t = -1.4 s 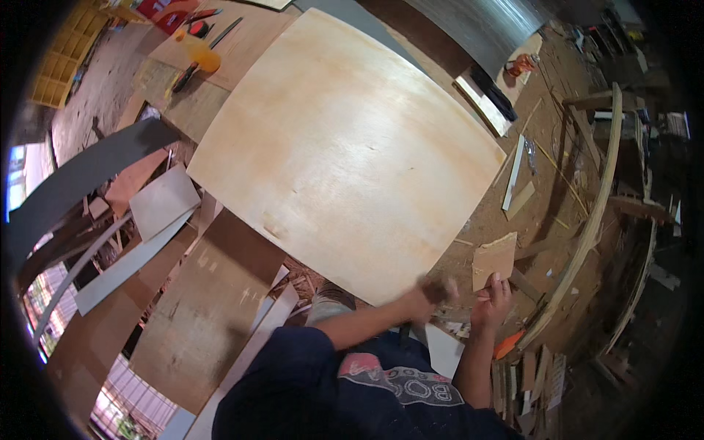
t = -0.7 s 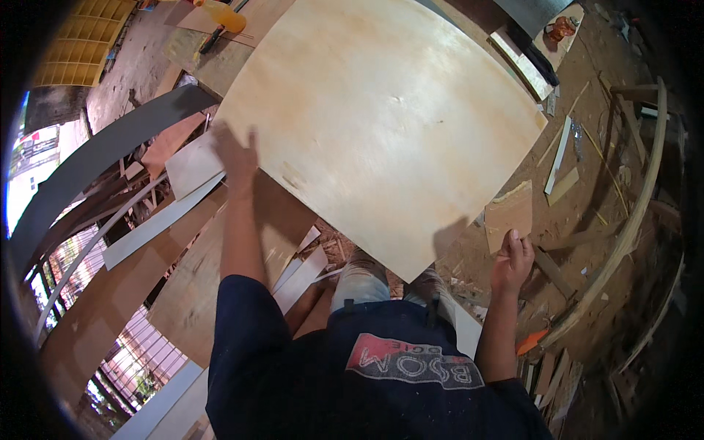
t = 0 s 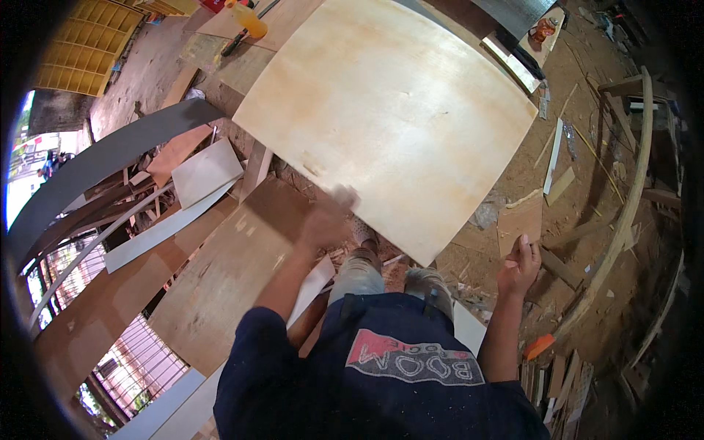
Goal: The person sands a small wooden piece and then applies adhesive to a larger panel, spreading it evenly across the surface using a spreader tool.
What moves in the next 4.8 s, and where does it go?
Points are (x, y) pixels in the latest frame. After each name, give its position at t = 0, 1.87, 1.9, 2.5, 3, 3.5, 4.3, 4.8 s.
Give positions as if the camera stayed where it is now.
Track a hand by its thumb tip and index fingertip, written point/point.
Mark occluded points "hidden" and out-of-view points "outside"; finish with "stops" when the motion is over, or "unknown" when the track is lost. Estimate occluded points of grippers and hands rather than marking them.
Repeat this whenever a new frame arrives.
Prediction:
flat brown and gray glue spreader: (520, 222) (538, 258) (538, 257) (548, 226) (523, 202) (542, 229) (519, 166) (451, 79)
left hand: (353, 221)/(348, 192) (427, 303)/(442, 277) (429, 294)/(440, 266) (484, 188)/(495, 149) (331, 21)/(300, 13) (517, 122)/(509, 78) (397, 19)/outside (352, 15)/outside
right hand: (526, 238)/(522, 229) (541, 278)/(535, 275) (541, 276)/(534, 272) (551, 243)/(546, 234) (525, 220)/(523, 212) (545, 247)/(542, 236) (527, 180)/(521, 174) (460, 87)/(455, 90)

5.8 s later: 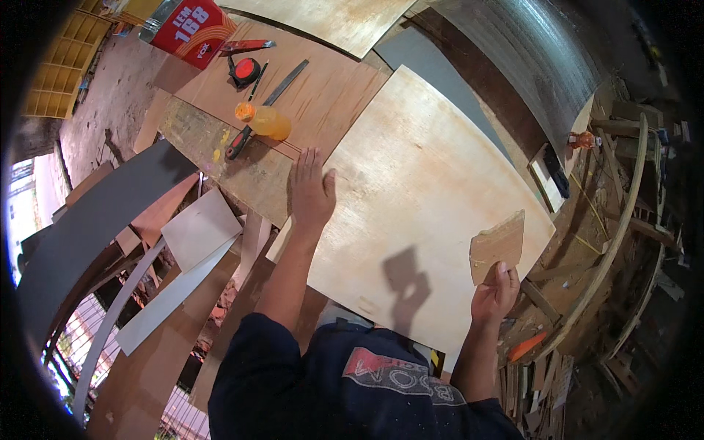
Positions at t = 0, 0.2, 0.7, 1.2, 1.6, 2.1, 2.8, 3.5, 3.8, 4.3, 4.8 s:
flat brown and gray glue spreader: (497, 246) (488, 246) (478, 250) (491, 260) (507, 276) (504, 289) (511, 358) (479, 319) (374, 214) (239, 114) (249, 117)
left hand: (339, 170)/(322, 149) (332, 157)/(325, 155) (291, 213)/(288, 210) (411, 146)/(383, 107) (462, 168)/(463, 127) (325, 212)/(293, 188) (358, 291)/(341, 271) (380, 302)/(392, 279) (283, 246)/(267, 218) (245, 245)/(230, 227) (274, 243)/(267, 217)
right hand: (505, 266)/(499, 253) (497, 264)/(490, 252) (487, 269)/(482, 257) (498, 278)/(492, 266) (508, 294)/(504, 284) (508, 303)/(504, 289) (506, 354)/(502, 347) (483, 323)/(479, 311) (386, 237)/(389, 223) (278, 143)/(249, 117) (332, 194)/(349, 167)

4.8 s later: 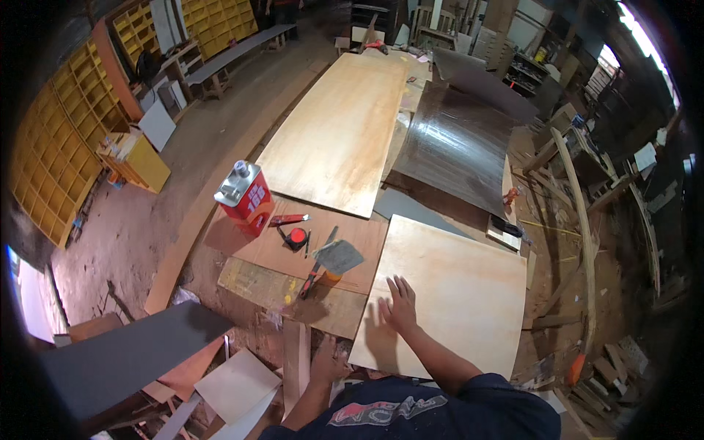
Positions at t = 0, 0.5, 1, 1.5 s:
left hand: (344, 355)/(331, 340) (338, 389)/(331, 385) (334, 386)/(327, 382) (365, 364)/(361, 353)
right hand: (383, 300)/(389, 279) (365, 359)/(366, 336) (456, 344)/(470, 327) (397, 361)/(413, 342)

